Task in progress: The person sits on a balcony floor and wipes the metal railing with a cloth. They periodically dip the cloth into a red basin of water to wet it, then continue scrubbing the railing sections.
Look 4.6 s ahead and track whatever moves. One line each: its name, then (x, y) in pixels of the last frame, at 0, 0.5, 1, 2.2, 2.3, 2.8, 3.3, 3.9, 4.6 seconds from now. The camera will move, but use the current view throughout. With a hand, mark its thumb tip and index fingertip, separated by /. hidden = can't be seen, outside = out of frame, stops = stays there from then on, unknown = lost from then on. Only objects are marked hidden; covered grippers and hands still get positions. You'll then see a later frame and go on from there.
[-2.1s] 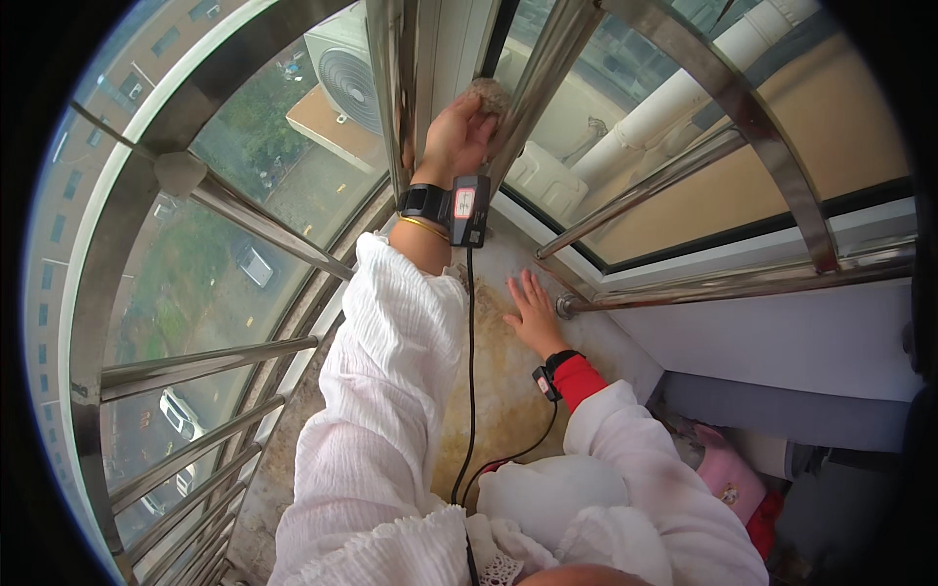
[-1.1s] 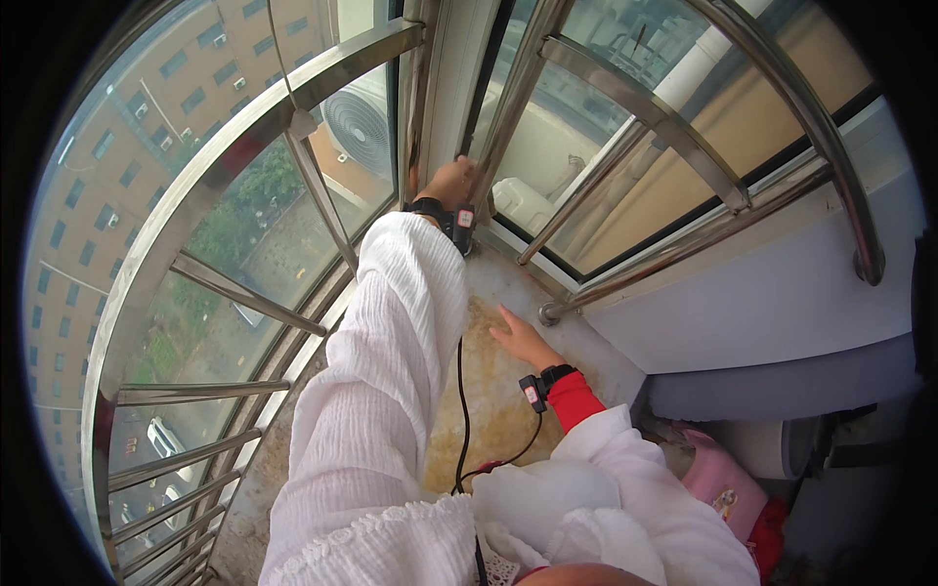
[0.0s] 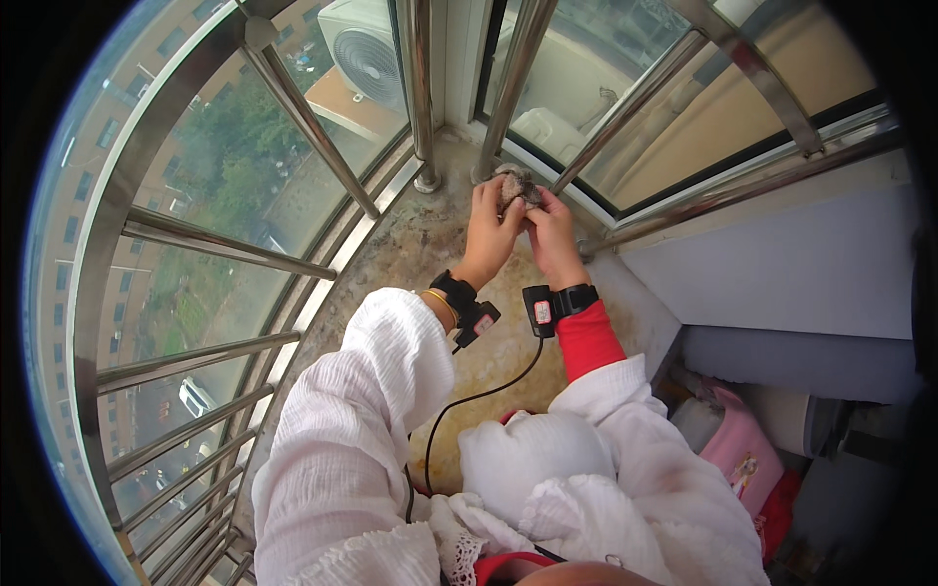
grey-brown cleaning cloth: (516, 189) outside outside (462, 145) (460, 151) (483, 203) (624, 242) (825, 121) (839, 156)
left hand: (514, 197)/(503, 180) (495, 9)/outside (493, 5)/outside (482, 152)/(481, 161) (478, 162)/(470, 165) (499, 180)/(490, 192) (618, 201)/(624, 214) (586, 150)/(578, 86) (583, 154)/(583, 99)
right hand: (521, 201)/(517, 183) (501, 72)/(520, 57) (501, 70)/(518, 61) (500, 67)/(511, 57) (495, 68)/(512, 58) (500, 67)/(518, 56) (627, 243)/(631, 211) (797, 131)/(813, 107) (791, 149)/(812, 122)

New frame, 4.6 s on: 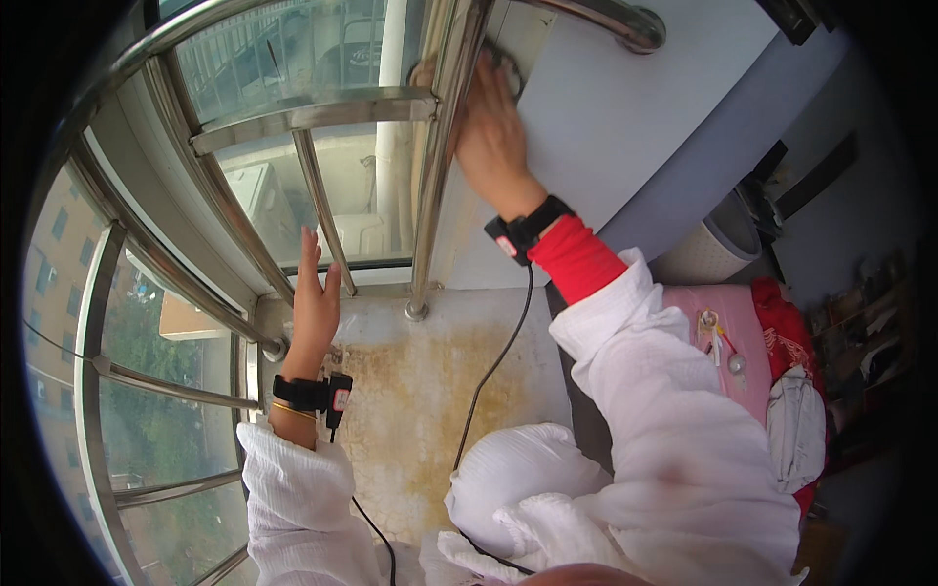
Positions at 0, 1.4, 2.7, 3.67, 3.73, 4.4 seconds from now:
grey-brown cleaning cloth: (495, 73) (430, 222) (372, 168) (313, 218) (305, 199) (322, 223)
left hand: (334, 265)/(306, 227) (343, 289)/(322, 254) (315, 199)/(346, 176) (315, 217)/(312, 205) (306, 192)/(299, 177) (330, 242)/(331, 227)
right hand: (453, 117)/(451, 78) (440, 225)/(425, 218) (379, 150)/(332, 144) (421, 157)/(476, 101) (423, 157)/(480, 102) (427, 160)/(477, 109)

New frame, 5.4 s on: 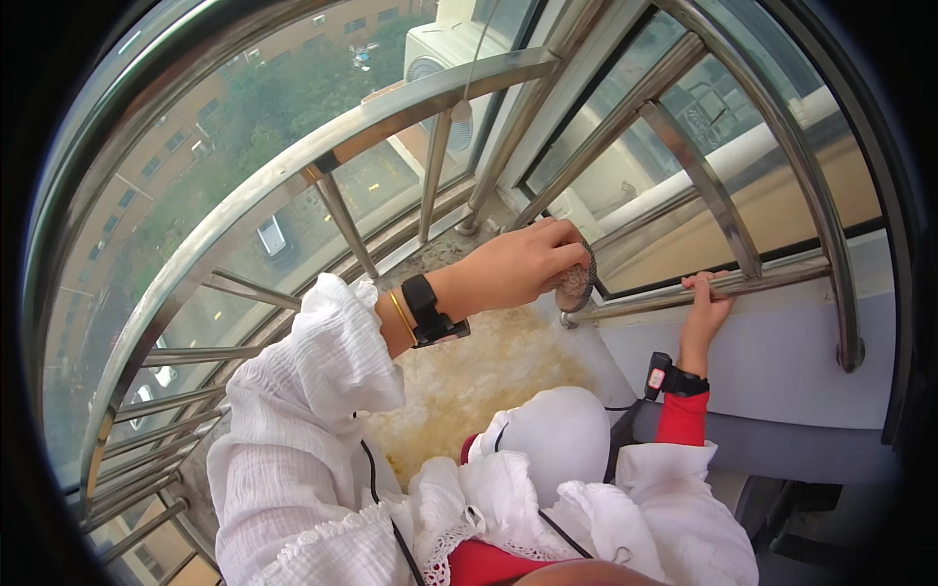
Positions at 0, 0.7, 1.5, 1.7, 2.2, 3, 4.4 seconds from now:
grey-brown cleaning cloth: (575, 278) (346, 352) (407, 356) (385, 343) (362, 256) (370, 248) (457, 191)
left hand: (563, 278)/(580, 265) (334, 357)/(344, 331) (385, 351)/(388, 343) (372, 340)/(376, 330) (310, 337)/(292, 310) stops
right hand: (699, 276)/(710, 277) (710, 274)/(718, 279) (581, 321)/(619, 309) (395, 349)/(391, 332) (363, 279)/(356, 259) (374, 265)/(362, 253) (445, 187)/(464, 174)

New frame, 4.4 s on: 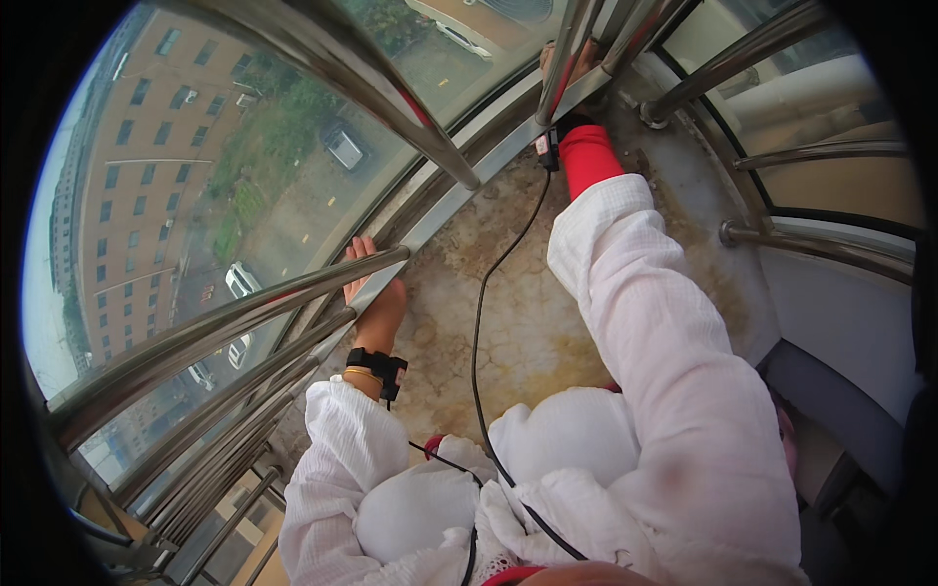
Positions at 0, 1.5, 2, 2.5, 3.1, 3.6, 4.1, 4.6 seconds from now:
grey-brown cleaning cloth: (569, 56) (400, 208) (396, 210) (398, 212) (333, 283) (344, 267) (315, 309) (350, 256)
left hand: (386, 271)/(366, 240) (402, 303)/(385, 269) (411, 274)/(396, 237) (421, 242)/(411, 211) (355, 277)/(331, 268) (358, 259)/(346, 254) (327, 305)/(312, 294) (375, 265)/(364, 242)
right hand: (550, 52)/(573, 34) (407, 215)/(394, 200) (421, 200)/(404, 185) (448, 226)/(429, 197) (510, 248)/(486, 225) (508, 265)/(494, 255) (534, 255)/(524, 246) (522, 256)/(510, 247)

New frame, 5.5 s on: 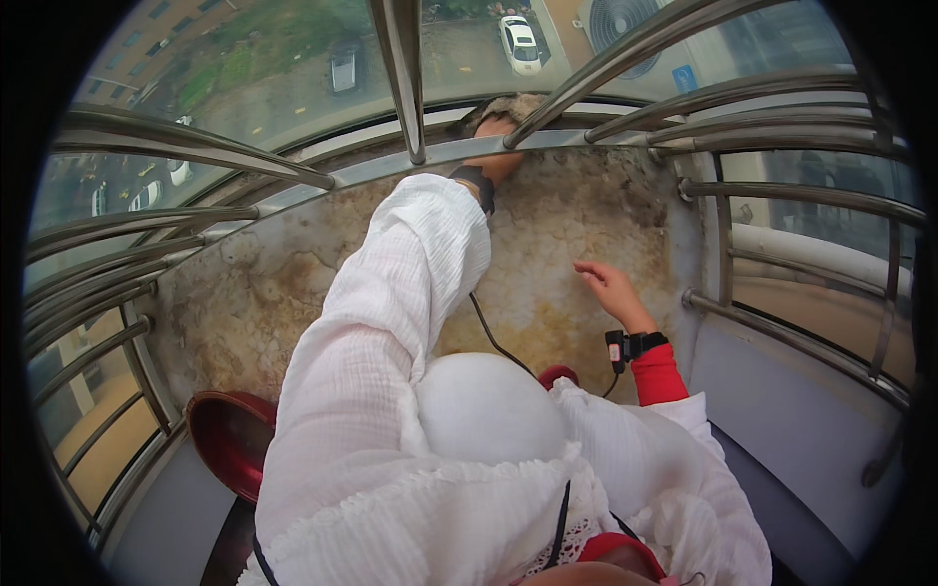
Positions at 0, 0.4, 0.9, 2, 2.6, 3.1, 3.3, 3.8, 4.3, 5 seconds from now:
grey-brown cleaning cloth: (513, 113) (356, 141) (267, 172) (273, 177) (212, 221) (200, 224) (234, 202) (199, 214) (191, 223) (192, 222)
left hand: (520, 138)/(529, 127) (364, 169)/(370, 147) (285, 175)/(267, 161) (284, 180)/(280, 172) (234, 199)/(218, 193) (215, 209)/(205, 203) (265, 187)/(253, 179) (214, 215)/(205, 201) (201, 223)/(187, 215) (202, 221)/(193, 209)
right hand: (586, 275)/(579, 265) (581, 234)/(572, 219) (422, 207)/(412, 184) (364, 201)/(354, 167) (364, 169)/(351, 136) (370, 168)/(351, 136) (370, 167)/(351, 135) (378, 162)/(360, 136) (372, 179)/(350, 135) (177, 355)/(197, 371)

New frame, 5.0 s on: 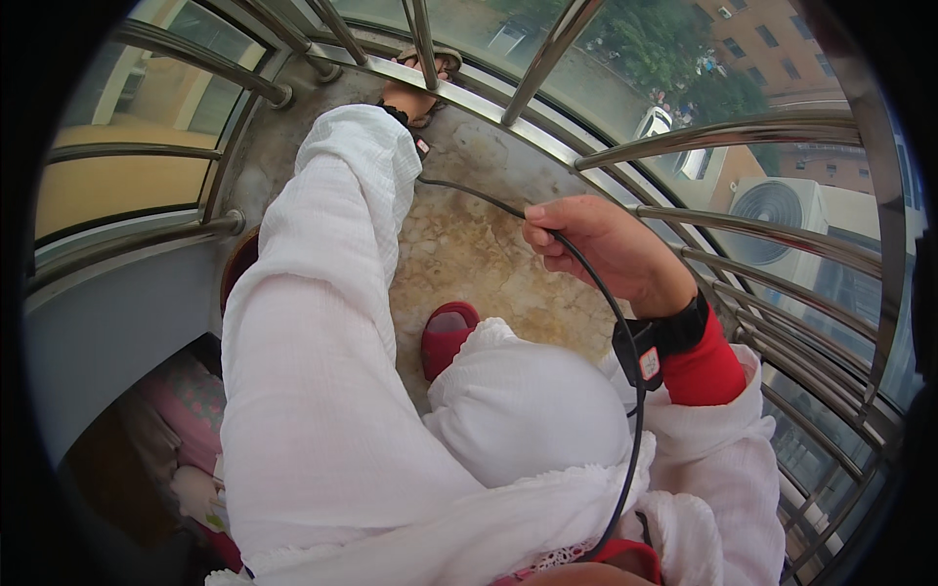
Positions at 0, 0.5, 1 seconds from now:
grey-brown cleaning cloth: (428, 67) (414, 61) (384, 50)
left hand: (441, 78)/(438, 60) (423, 73)/(424, 52) (388, 45)/(374, 38)
right hand: (508, 216)/(512, 251) (507, 193)/(513, 152) (535, 138)/(540, 107)

